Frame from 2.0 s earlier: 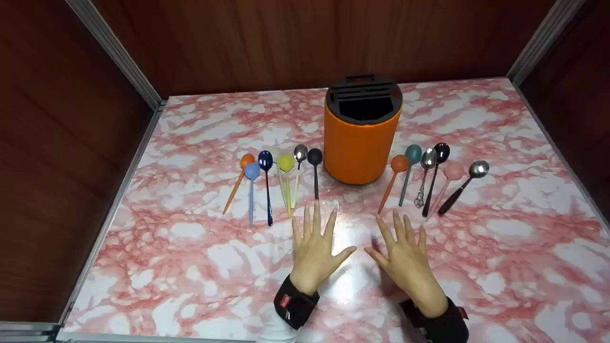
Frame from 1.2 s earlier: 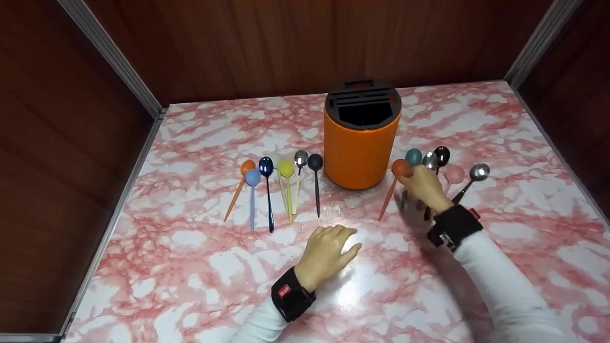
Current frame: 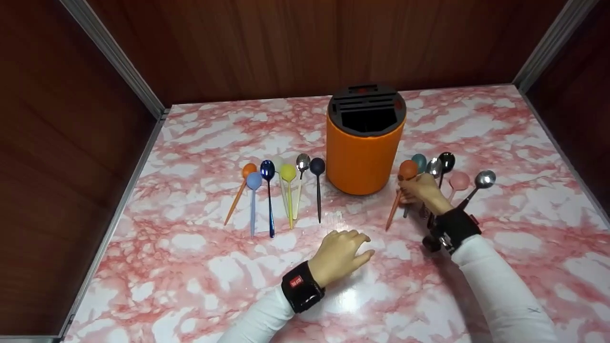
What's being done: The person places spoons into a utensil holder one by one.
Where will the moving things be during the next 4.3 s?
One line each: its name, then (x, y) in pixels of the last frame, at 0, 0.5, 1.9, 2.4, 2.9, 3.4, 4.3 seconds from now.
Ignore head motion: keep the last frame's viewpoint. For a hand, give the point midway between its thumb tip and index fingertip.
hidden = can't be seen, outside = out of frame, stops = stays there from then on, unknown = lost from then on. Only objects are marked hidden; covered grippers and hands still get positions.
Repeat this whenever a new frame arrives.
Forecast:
orange plastic spoon: (399, 194) (401, 191) (395, 201) (397, 195) (404, 175) (408, 147) (419, 87)
left hand: (376, 243) (377, 235) (392, 229) (395, 224) (400, 206) (402, 178) (401, 126)
right hand: (403, 183) (406, 180) (400, 191) (403, 182) (409, 161) (414, 132) (420, 83)

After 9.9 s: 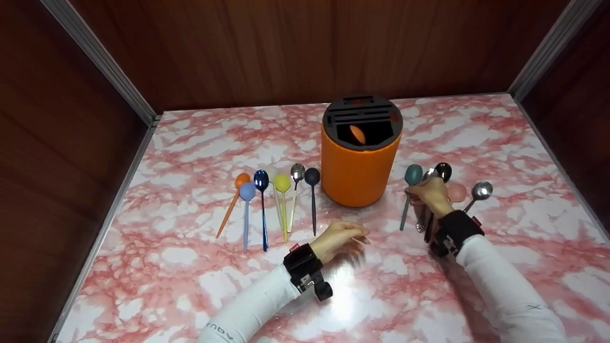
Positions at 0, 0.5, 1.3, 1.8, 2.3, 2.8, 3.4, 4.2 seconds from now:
teal plastic spoon: (408, 197) (408, 198) (402, 196) (396, 200) (391, 208) (392, 210) (398, 206) (407, 189)
left hand: (373, 231) (374, 233) (374, 229) (374, 224) (386, 226) (390, 231) (395, 227) (402, 213)
right hand: (411, 186) (410, 187) (406, 185) (398, 190) (396, 198) (396, 199) (403, 195) (412, 177)

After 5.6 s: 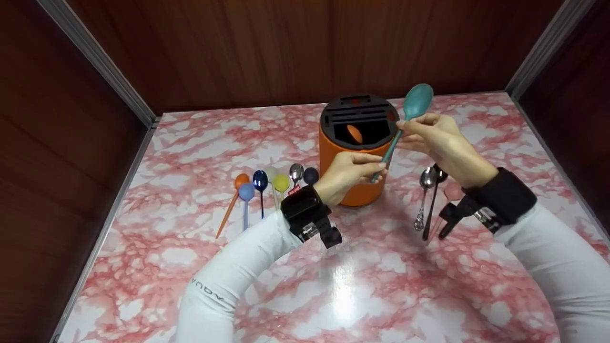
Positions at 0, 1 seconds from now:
teal plastic spoon: (398, 133) (403, 97)
left hand: (389, 161) (384, 187)
right hand: (405, 120) (411, 88)

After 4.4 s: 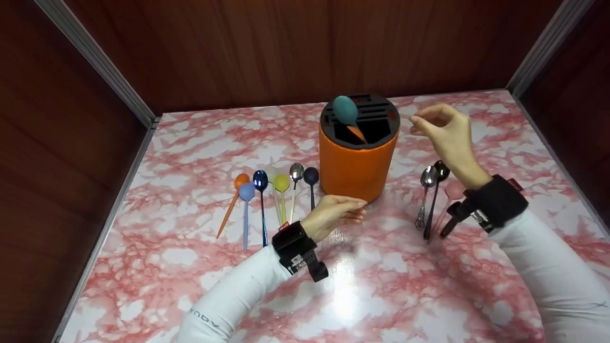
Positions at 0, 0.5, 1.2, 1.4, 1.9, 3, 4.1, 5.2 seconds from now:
glossy black metal spoon: (434, 199) (434, 199) (434, 199) (434, 199) (434, 199) (427, 195) (428, 191) (396, 202)
left hand: (369, 201) (368, 204) (364, 213) (364, 215) (362, 220) (363, 225) (363, 224) (375, 230)
right hand: (417, 114) (433, 127) (440, 160) (444, 166) (444, 176) (438, 189) (442, 182) (414, 193)

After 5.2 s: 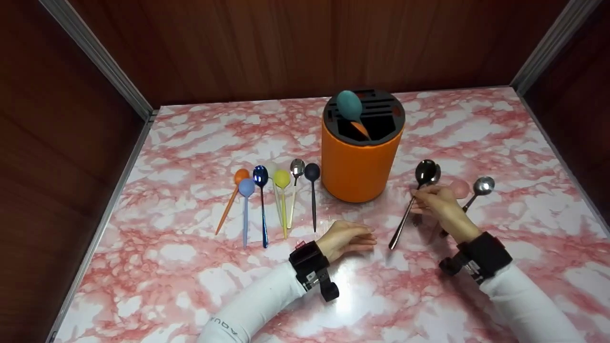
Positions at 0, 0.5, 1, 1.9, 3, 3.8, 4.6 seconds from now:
glossy black metal spoon: (411, 204) (399, 209) (399, 209) (414, 185) (416, 144) (409, 112) (427, 67)
left hand: (377, 227) (387, 236) (390, 239) (396, 220) (393, 185) (383, 163) (374, 158)
right hand: (416, 191) (405, 197) (405, 196) (420, 170) (423, 129) (416, 97) (432, 58)

